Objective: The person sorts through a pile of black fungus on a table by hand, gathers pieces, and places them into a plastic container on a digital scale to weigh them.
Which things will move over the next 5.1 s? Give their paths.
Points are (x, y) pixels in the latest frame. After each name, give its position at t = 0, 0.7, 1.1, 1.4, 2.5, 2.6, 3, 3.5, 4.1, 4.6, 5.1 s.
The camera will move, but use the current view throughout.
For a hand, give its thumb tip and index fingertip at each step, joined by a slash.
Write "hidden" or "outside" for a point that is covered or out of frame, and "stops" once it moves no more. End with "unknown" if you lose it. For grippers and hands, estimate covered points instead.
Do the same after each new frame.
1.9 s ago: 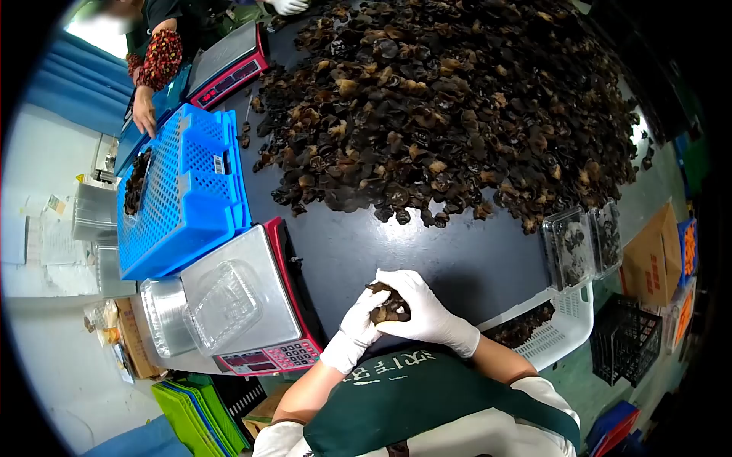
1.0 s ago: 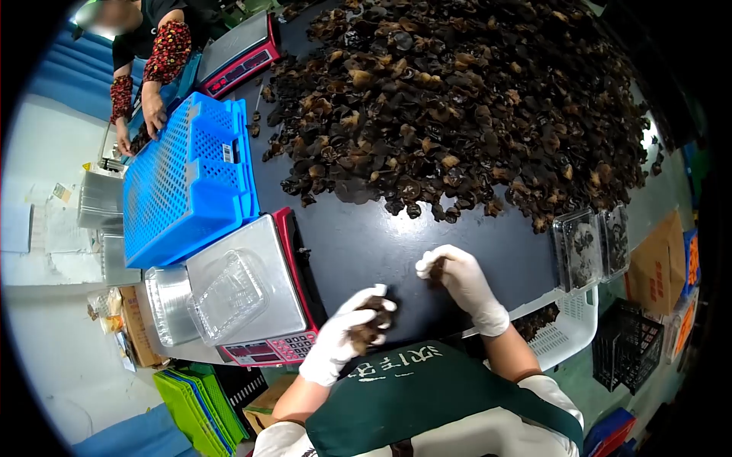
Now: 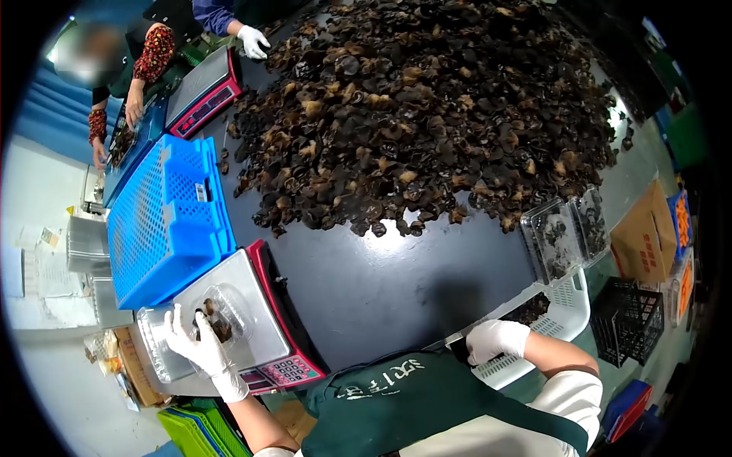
left hand: (195, 316)/(175, 307) (431, 328)/(440, 311) (313, 209)/(306, 194) (336, 196)/(325, 179) (362, 335)/(355, 312) (359, 328)/(345, 303) (325, 313)/(318, 298) (339, 318)/(335, 297) (343, 314)/(329, 294) (380, 283)/(381, 258) (329, 269)/(328, 258)
right hand: (471, 359)/(478, 354) (442, 169)/(446, 149) (390, 259)/(388, 241) (420, 185)/(426, 164) (416, 333)/(408, 319) (419, 306)/(423, 276) (409, 291)/(405, 275) (390, 326)/(380, 304) (465, 265)/(463, 251) (417, 292)/(412, 265) (396, 238)/(389, 219)

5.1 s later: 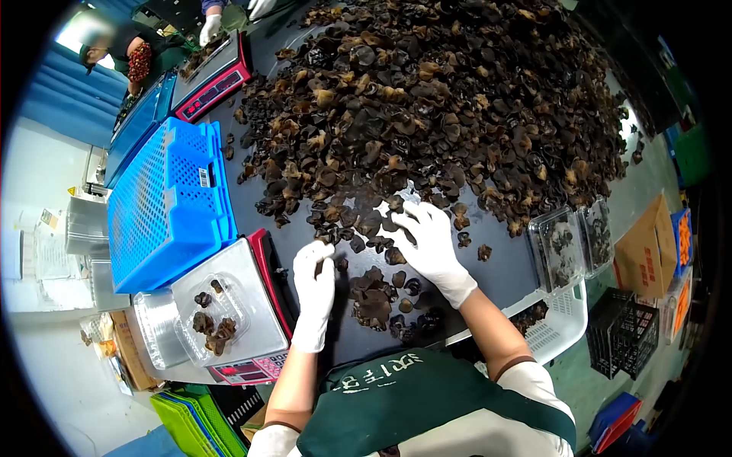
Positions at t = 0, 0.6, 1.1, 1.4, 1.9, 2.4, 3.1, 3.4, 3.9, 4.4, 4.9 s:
left hand: (332, 263)/(331, 251) (350, 263)/(346, 256) (328, 267)/(329, 258) (329, 230)/(330, 214) (364, 284)/(364, 270) (324, 283)/(323, 271) (365, 274)/(360, 246) (380, 246)/(370, 217) (355, 262)/(357, 262) (351, 262)/(352, 256) (326, 240)/(327, 226)
right hand: (402, 235)/(397, 216) (381, 247)/(379, 236) (413, 223)/(404, 217) (369, 250)/(372, 233) (446, 308)/(444, 302) (381, 280)/(375, 270) (473, 264)/(475, 248) (466, 236)/(474, 219) (409, 289)/(403, 283) (398, 293)/(394, 273) (382, 242)/(374, 233)

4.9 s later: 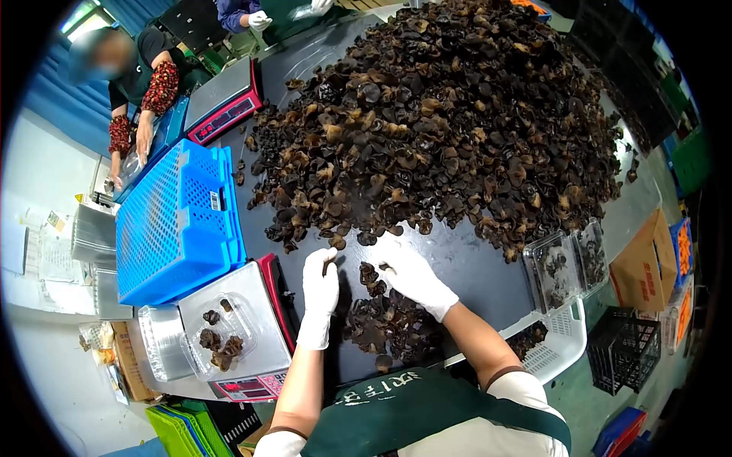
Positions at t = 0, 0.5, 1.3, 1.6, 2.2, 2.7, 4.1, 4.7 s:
large handful of black fungus: (389, 326) (389, 326) (385, 329) (382, 330) (224, 343) (232, 333) (249, 322) (254, 317)
left hand: (332, 266)/(333, 253) (376, 271)/(374, 266) (389, 367)/(367, 323) (388, 339)/(374, 312) (235, 351)/(206, 333) (225, 349)/(201, 321) (242, 361)/(198, 327) (219, 336)/(213, 327)
right hand: (385, 269)/(377, 261) (443, 291)/(439, 273) (408, 362)/(401, 319) (390, 339)/(371, 317) (225, 358)/(198, 331) (234, 341)/(210, 313) (256, 331)/(252, 324) (326, 290)/(322, 284)

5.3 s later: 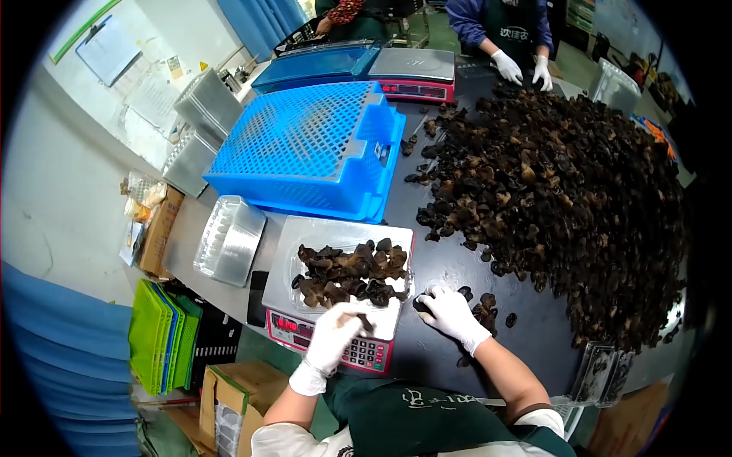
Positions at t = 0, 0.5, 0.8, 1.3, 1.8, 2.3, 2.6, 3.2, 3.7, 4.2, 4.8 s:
clear plastic tray: (350, 275) (350, 275) (350, 275) (350, 275) (350, 275) (349, 273) (337, 217) (301, 126) (325, 55) stops
clear plastic tray: hidden hidden hidden hidden hidden hidden hidden hidden hidden (194, 216) (328, 270)
large handful of black fungus: (349, 274) (349, 274) (349, 274) (349, 274) (349, 274) (356, 271) (342, 216) (299, 127) (325, 55) stops
left hand: (363, 322)/(367, 311) (462, 389)/(475, 370) (449, 382)/(460, 366) (408, 377)/(428, 355) (262, 302)/(256, 287) (298, 289)/(299, 278) (279, 243)/(279, 232) (267, 172)/(255, 165) (220, 239)/(220, 240) (196, 228)/(194, 228) (356, 324)/(348, 307)
right hand: (421, 312)/(424, 299) (430, 256)/(438, 249) (337, 281)/(334, 266) (362, 251)/(358, 248) (485, 279)/(485, 269) (410, 292)/(409, 266) (400, 224)/(398, 199) (411, 205)/(406, 197) (531, 291)/(529, 283) (536, 301)/(535, 293) (482, 332)/(490, 306)

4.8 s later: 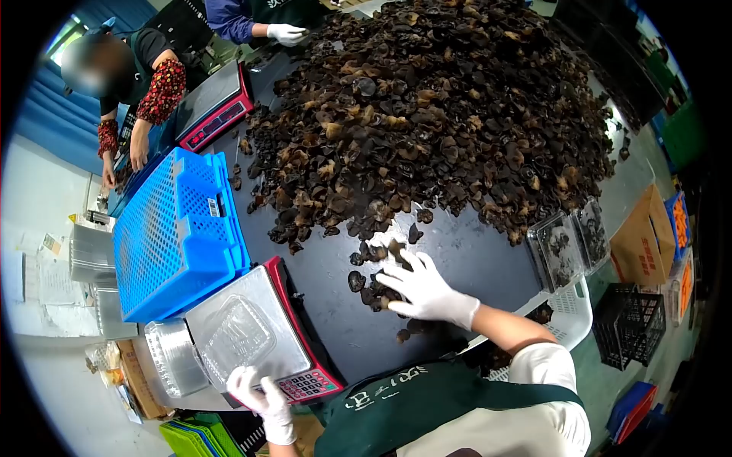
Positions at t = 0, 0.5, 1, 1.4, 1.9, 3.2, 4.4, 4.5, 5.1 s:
handful of black fungus: (382, 286) (395, 296) (389, 308) (398, 309) (381, 308) (393, 311) (232, 340) stops
left hand: (266, 377)/(250, 369) (385, 278)/(386, 262) (397, 361)/(358, 321) (384, 308)/(343, 277) (335, 294)/(332, 279) (394, 322)/(384, 297) (227, 371)/(191, 346) (220, 376)/(185, 354) (351, 297)/(340, 273)
right hand: (392, 305)/(382, 278) (398, 301)/(389, 272) (447, 353)/(442, 319) (453, 351)/(451, 316) (396, 287)/(392, 271) (398, 319)/(378, 296) (270, 273)/(267, 265) (333, 213)/(335, 206) (429, 291)/(425, 273)

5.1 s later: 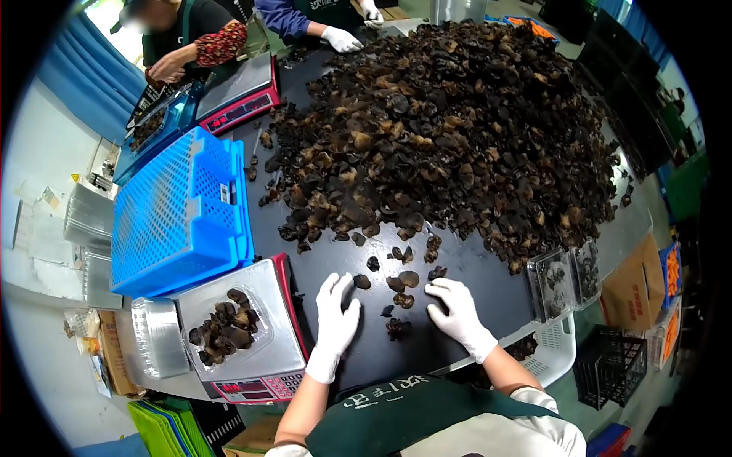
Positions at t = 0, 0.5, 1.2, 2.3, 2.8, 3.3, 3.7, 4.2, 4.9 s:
left hand: (354, 303)/(347, 278) (373, 283)/(375, 276) (339, 339)/(336, 334) (241, 349)/(205, 326) (247, 353)/(214, 323) (256, 336)/(238, 309) (399, 288)/(402, 265) (462, 327)/(466, 314) (368, 281)/(367, 262)
right hand: (430, 306)/(429, 289) (391, 306)/(385, 281) (370, 292)/(367, 283) (241, 324)/(242, 314) (376, 326)/(372, 329) (448, 271)/(452, 249) (413, 271)/(415, 250) (431, 230)/(430, 211) (451, 272)/(455, 266)

